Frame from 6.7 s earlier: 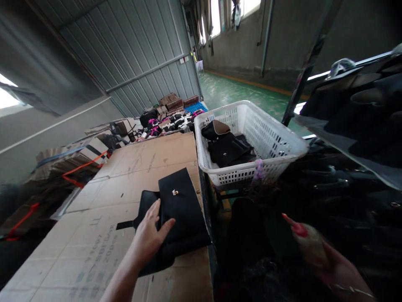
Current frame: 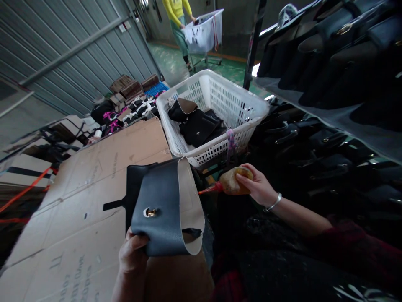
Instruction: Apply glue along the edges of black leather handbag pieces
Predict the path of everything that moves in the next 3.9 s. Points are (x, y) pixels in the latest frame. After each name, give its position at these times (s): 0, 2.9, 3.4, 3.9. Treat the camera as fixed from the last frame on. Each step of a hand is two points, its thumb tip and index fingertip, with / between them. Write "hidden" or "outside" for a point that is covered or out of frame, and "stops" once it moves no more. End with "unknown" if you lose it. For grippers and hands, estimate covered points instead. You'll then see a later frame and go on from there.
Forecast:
glue squeeze bottle with red nozzle: (234, 181) (247, 176) (239, 176) (229, 169)
black leather handbag shell with clasp: (163, 207) hidden hidden (155, 184)
right hand: (236, 175)/(239, 171) (252, 170)/(252, 168) (245, 170)/(244, 169) (231, 162)/(235, 159)

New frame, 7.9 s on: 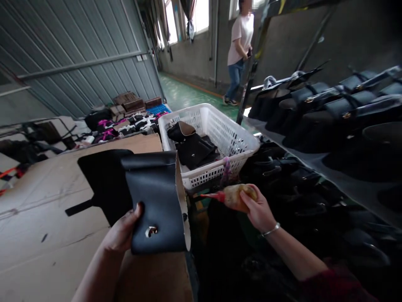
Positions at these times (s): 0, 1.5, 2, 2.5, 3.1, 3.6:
glue squeeze bottle with red nozzle: (236, 197) (220, 199) (219, 200) (218, 201) (220, 206) (219, 209)
right hand: (242, 191)/(244, 189) (220, 192)/(223, 191) unknown

